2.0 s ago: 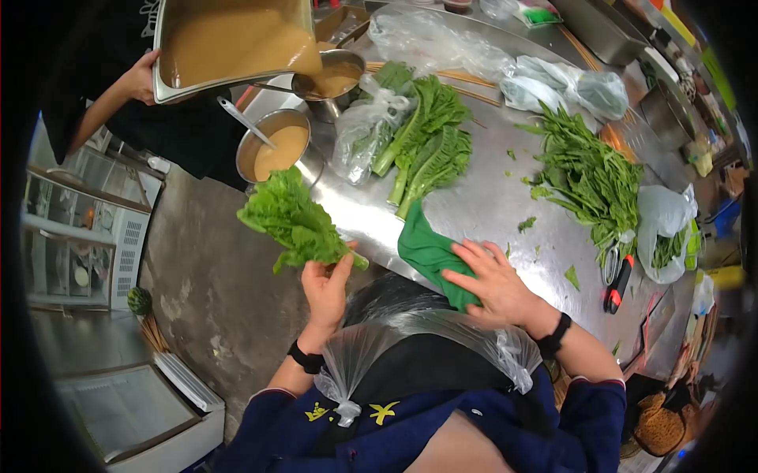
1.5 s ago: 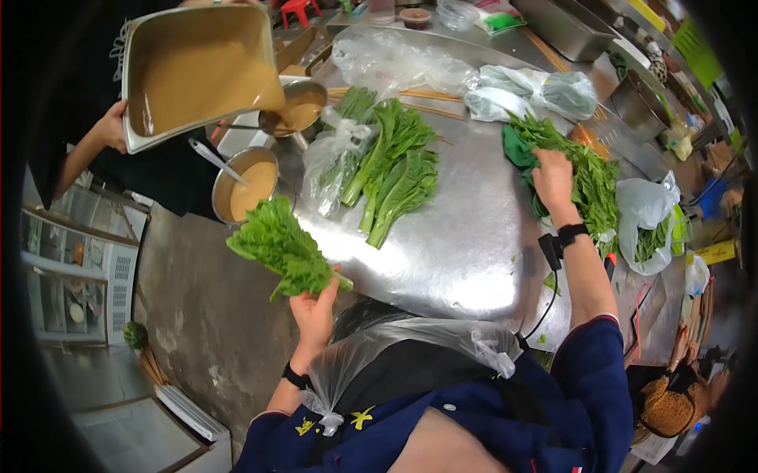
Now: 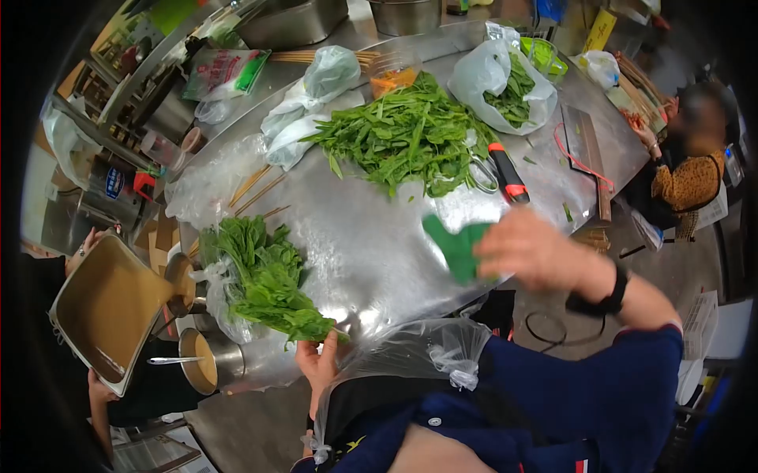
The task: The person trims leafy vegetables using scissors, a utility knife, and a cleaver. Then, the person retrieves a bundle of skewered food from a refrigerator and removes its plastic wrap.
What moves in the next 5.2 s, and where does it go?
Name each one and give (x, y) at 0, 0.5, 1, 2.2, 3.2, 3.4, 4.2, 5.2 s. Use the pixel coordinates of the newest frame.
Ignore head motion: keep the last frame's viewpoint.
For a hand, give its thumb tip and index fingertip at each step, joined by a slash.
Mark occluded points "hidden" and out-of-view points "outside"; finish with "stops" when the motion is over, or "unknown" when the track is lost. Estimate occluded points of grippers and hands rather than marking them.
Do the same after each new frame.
leafy green vegetable stalk: (284, 310) (340, 250) (347, 244) (340, 227) (343, 226) (341, 219) (341, 219) (330, 228)
green cloth: (457, 246) (417, 177) (536, 123) (537, 153) stops
steel cleaver: (584, 148) (584, 148) hidden (579, 140) (420, 168) (402, 160) (525, 154) (373, 188)
red plastic string: (577, 163) (577, 163) (577, 163) (577, 163) (478, 241) (471, 232) (407, 105) (418, 104)
left hand: (331, 329)/(322, 320) (361, 294)/(356, 289) (367, 270)/(358, 277) (362, 263)/(365, 247) (374, 254)/(365, 232) (381, 249)/(373, 237) (403, 142)/(397, 126) (375, 252)/(363, 237)
right hand: (508, 257)/(487, 259) (442, 167)/(424, 164) (545, 130)/(541, 95) (597, 197)/(608, 181) (477, 228)/(480, 231) (453, 221)/(450, 212) (537, 233)/(539, 216) (445, 225)/(424, 205)

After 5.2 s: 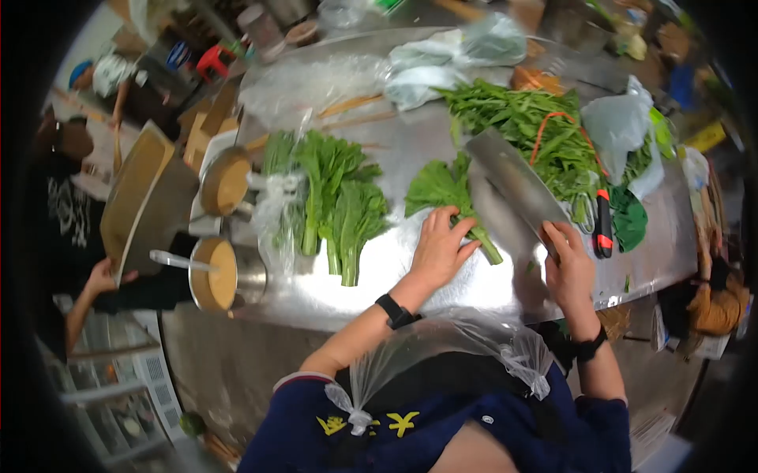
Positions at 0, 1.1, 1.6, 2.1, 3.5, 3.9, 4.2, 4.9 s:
leafy green vegetable stalk: (450, 199) (562, 297) hidden hidden hidden hidden hidden hidden
steel cleaver: (515, 183) (601, 273) hidden hidden hidden hidden hidden hidden
left hand: (474, 241)/(471, 221) (577, 345)/(594, 339) (588, 329)/(607, 309) (628, 338)/(626, 320) (711, 340)/(711, 335) unknown
right hand: (554, 250)/(548, 223) (542, 404)/(557, 396) (574, 418)/(580, 410) (600, 459)/(595, 459) unknown

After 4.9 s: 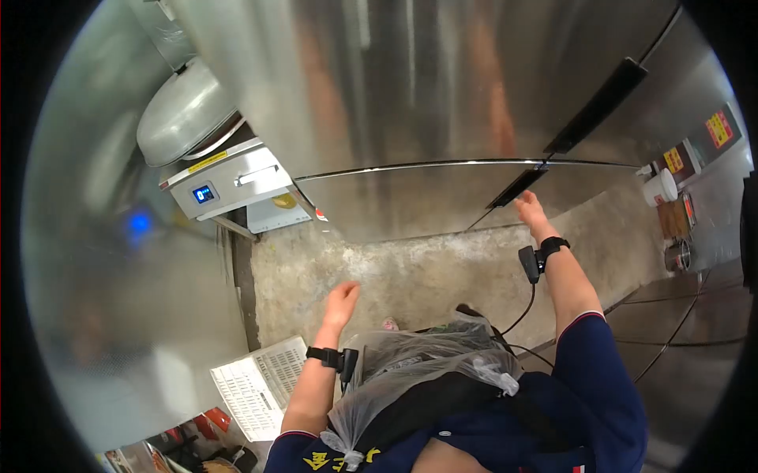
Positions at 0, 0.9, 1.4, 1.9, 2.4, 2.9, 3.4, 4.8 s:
stainless steel refrigerator door: (409, 199) (414, 235) (391, 324) (393, 324) (392, 316) (384, 319) (375, 338) (421, 297)
bundle of food skewers: hidden hidden (441, 149) (446, 148) (449, 154) (449, 154) (438, 146) (466, 221)
white and yellow plastic bag: hidden hidden (438, 128) (439, 125) (441, 132) (441, 132) (431, 130) (441, 214)
bundle of skewers in white bag: hidden hidden (464, 117) (464, 117) (463, 134) (462, 132) (456, 134) hidden
left hand: (357, 286)/(356, 283) (528, 258)/(514, 252) (426, 373)/(393, 370) (429, 390)/(397, 396) (431, 386)/(397, 390) (432, 405)/(404, 420) (437, 455)/(418, 460) (441, 364)/(407, 364)
right hand: (513, 196)/(522, 189) (546, 247)/(539, 246) (447, 169)/(447, 171) (441, 156)/(445, 157) (453, 156)/(457, 163) (454, 154)/(459, 160) (435, 151)/(440, 151) (496, 239)/(491, 227)

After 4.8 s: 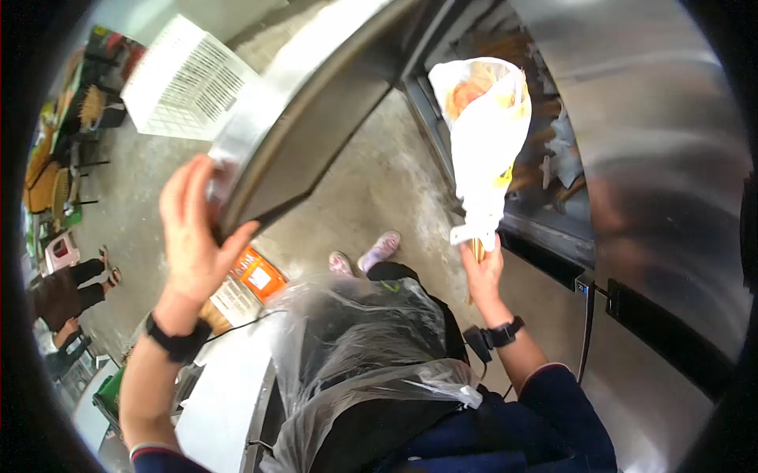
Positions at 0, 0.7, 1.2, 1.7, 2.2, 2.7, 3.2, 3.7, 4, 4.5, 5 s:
stainless steel refrigerator door: (326, 118) outside stops
bundle of food skewers: (482, 183) (391, 309) (235, 270) (164, 263) (147, 265) (165, 239) (138, 263) (54, 265) (58, 208) (72, 257) (74, 266)
white and yellow plastic bag: (483, 136) (326, 292) (130, 259) (44, 239) (52, 268) (43, 274) hidden hidden hidden hidden hidden
left hand: (236, 220)/(205, 157) (268, 205)/(301, 152) (302, 321)/(315, 272) (232, 336)/(246, 283) (178, 288)/(202, 287) (164, 263)/(219, 260) (147, 293)/(202, 288) (114, 302)/(119, 296) (89, 260)/(109, 251) (93, 275)/(119, 282) (103, 300)/(124, 302)
right hand: (466, 242)/(479, 229) (419, 334)/(427, 298) (344, 328)/(350, 309) (245, 333)/(244, 286) (164, 278)/(156, 273) (224, 369)/(210, 351) (172, 246)/(152, 240) unknown

